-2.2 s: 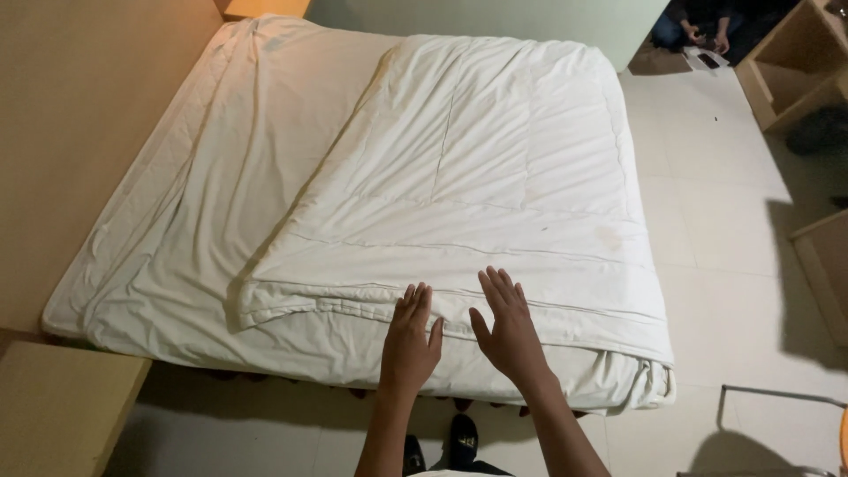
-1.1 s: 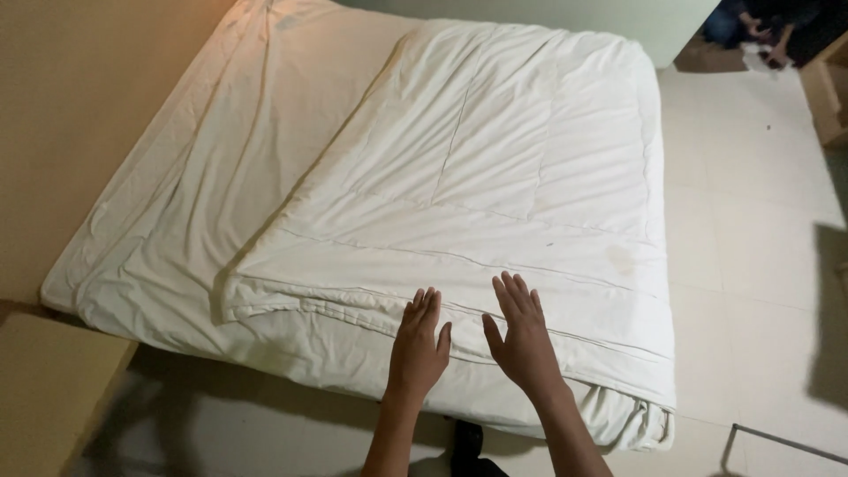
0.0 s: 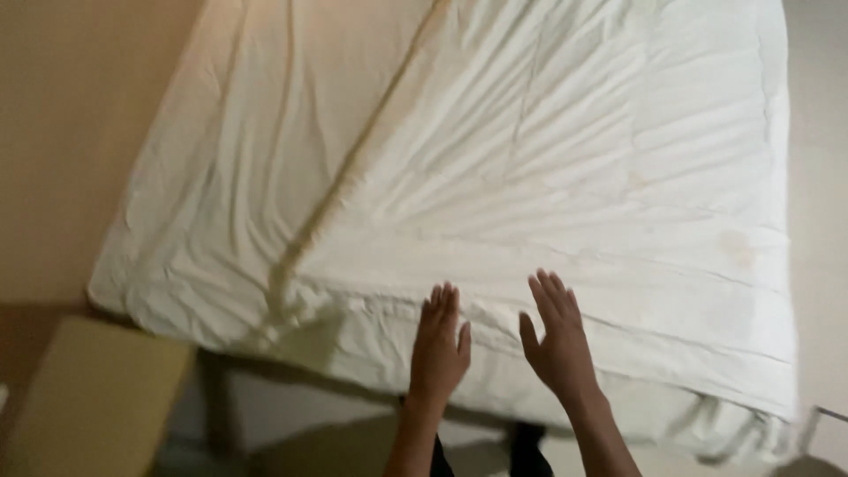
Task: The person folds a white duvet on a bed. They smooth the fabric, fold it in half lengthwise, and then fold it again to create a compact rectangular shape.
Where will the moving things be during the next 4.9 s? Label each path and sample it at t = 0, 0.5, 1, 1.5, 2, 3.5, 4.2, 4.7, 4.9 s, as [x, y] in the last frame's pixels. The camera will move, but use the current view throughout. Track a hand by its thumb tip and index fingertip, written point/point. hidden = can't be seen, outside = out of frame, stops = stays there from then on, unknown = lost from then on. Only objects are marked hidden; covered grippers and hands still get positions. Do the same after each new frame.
white quilted duvet: [576, 179] [576, 179] [576, 179] [576, 179] [502, 213] [498, 169] [547, 169] [554, 176] [551, 179]
left hand: [465, 326]/[452, 291] [420, 324]/[407, 290] [425, 331]/[410, 301] [423, 321]/[410, 297] [421, 302]/[412, 282] [423, 312]/[412, 290] [432, 307]/[416, 285] [418, 300]/[402, 277] [420, 291]/[400, 271]
right hand: [522, 314]/[531, 277] [473, 321]/[483, 284] [467, 328]/[474, 295] [448, 326]/[454, 300] [437, 313]/[437, 291] [438, 314]/[441, 294] [439, 313]/[449, 292] [423, 309]/[434, 286] [429, 292]/[440, 271]

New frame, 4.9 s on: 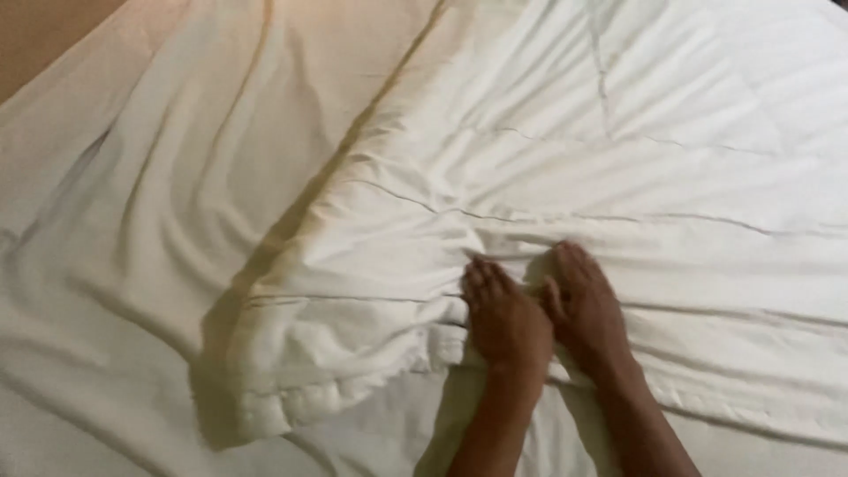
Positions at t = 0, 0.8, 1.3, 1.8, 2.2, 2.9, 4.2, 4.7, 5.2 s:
white quilted duvet: [610, 186] [608, 222] [620, 173] [643, 141] [629, 135] [642, 142] [615, 166] [627, 171] [641, 175]
left hand: [535, 280]/[492, 253] [478, 208]/[447, 186] [501, 243]/[477, 213] [506, 271]/[481, 233] [558, 312]/[542, 263] [557, 326]/[557, 285] [679, 404]/[681, 350] [686, 401]/[696, 365] [714, 442]/[727, 410]
right hand: [547, 283]/[562, 246] [484, 213]/[501, 184] [506, 241]/[524, 209] [530, 279]/[551, 239] [573, 302]/[596, 259] [603, 339]/[592, 305] [707, 413]/[727, 356] [746, 417]/[731, 371] [786, 468]/[769, 417]

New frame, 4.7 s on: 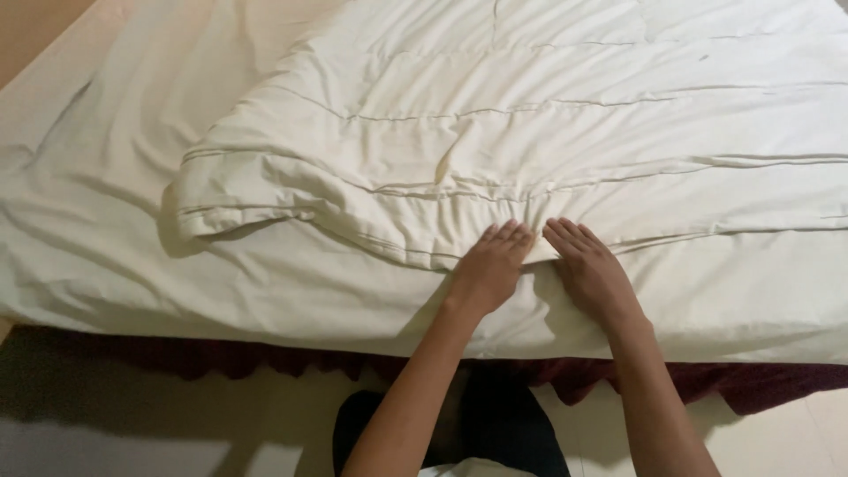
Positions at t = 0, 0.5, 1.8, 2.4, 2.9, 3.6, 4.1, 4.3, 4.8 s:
white quilted duvet: [543, 103] [548, 105] [454, 88] [437, 88] [434, 93] [384, 104] [397, 98] [400, 97] [392, 92]
left hand: [517, 256]/[528, 230] [534, 283]/[550, 260] [314, 229]/[306, 188] [318, 258]/[324, 227] [326, 268]/[313, 224] [251, 203]/[202, 179] [250, 201]/[231, 187] [242, 212]/[235, 203] [226, 264]/[227, 249]
right hand: [560, 261]/[546, 227] [579, 291]/[565, 253] [347, 239]/[343, 201] [361, 261]/[346, 229] [342, 277]/[338, 229] [286, 225]/[293, 176] [290, 211]/[278, 188] [284, 223]/[278, 205] [286, 280]/[275, 262]

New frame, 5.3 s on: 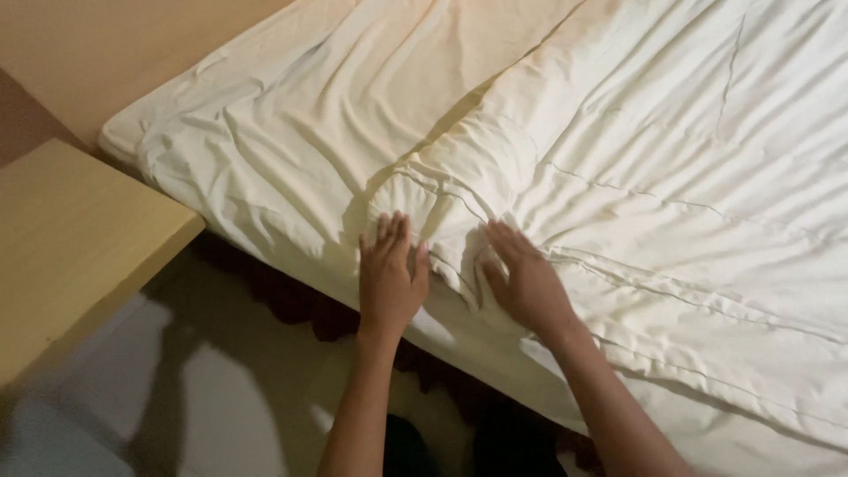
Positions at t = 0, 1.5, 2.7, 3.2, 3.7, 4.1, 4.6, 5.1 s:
white quilted duvet: [669, 192] [661, 69] outside outside outside outside [762, 62] [634, 49]
left hand: [423, 245]/[403, 215] [435, 148]/[421, 137] outside [796, 140]/[785, 119] [737, 173]/[722, 146] [678, 196]/[687, 190] [575, 151]/[589, 137] [399, 157]/[406, 131]
right hand: [483, 264]/[489, 229] [454, 130]/[452, 115] [830, 222]/outside outside [769, 174]/[788, 162] [702, 206]/[707, 177] [626, 148]/[611, 115] [439, 145]/[422, 116]

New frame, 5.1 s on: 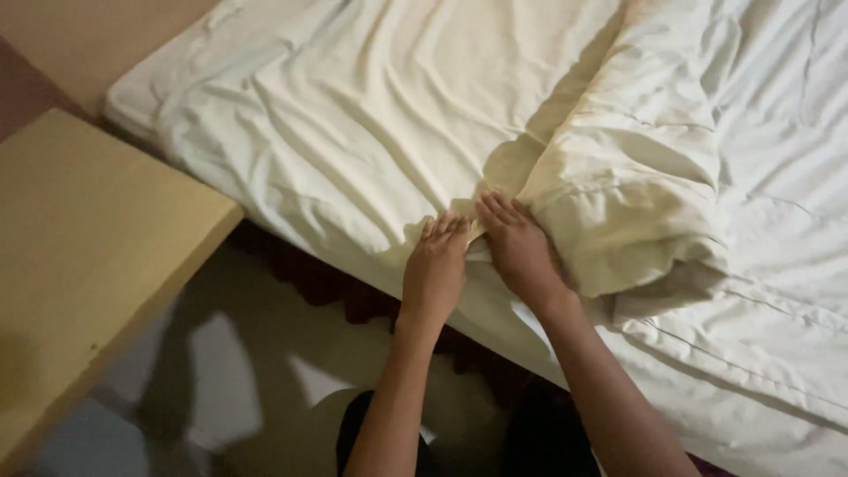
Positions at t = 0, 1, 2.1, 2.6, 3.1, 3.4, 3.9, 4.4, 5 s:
white quilted duvet: [716, 186] [589, 180] outside [812, 225] [719, 204] [725, 199] outside outside outside
left hand: [457, 245]/[464, 216] [281, 293]/[289, 261] [604, 298]/[577, 241] [528, 292]/[527, 236] [442, 259]/[448, 203] [441, 258]/[446, 206] [599, 290]/[594, 244] [756, 343]/[730, 297] [734, 328]/[722, 292]
right hand: [497, 232]/[480, 201] [325, 268]/[308, 232] [656, 311]/[677, 275] [549, 324]/[558, 280] [484, 282]/[475, 257] [476, 284]/[470, 258] [631, 319]/[632, 302] [790, 364]/[810, 335] [786, 350]/[791, 324]

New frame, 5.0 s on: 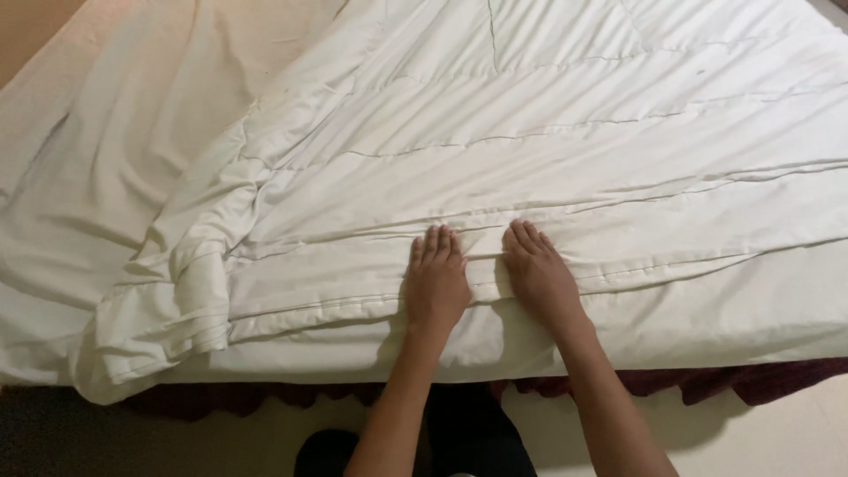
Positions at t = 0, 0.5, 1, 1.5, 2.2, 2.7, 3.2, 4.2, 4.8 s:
white quilted duvet: [523, 135] [513, 138] [542, 127] [565, 139] [550, 141] [485, 144] [456, 135] [435, 144] [444, 132]
left hand: [465, 258]/[451, 231] [471, 267]/[467, 247] [542, 279]/[521, 236] [590, 278]/[583, 241] [528, 286]/[511, 250] [361, 277]/[326, 250] [336, 265]/[302, 242] [356, 123]/[342, 106] [350, 147]/[342, 131]
right hand: [509, 256]/[509, 232] [525, 263]/[512, 245] [566, 253]/[580, 225] [606, 268]/[628, 218] [554, 272]/[581, 236] [394, 279]/[405, 238] [356, 269]/[361, 230] [360, 125]/[370, 103] [365, 140]/[365, 128]

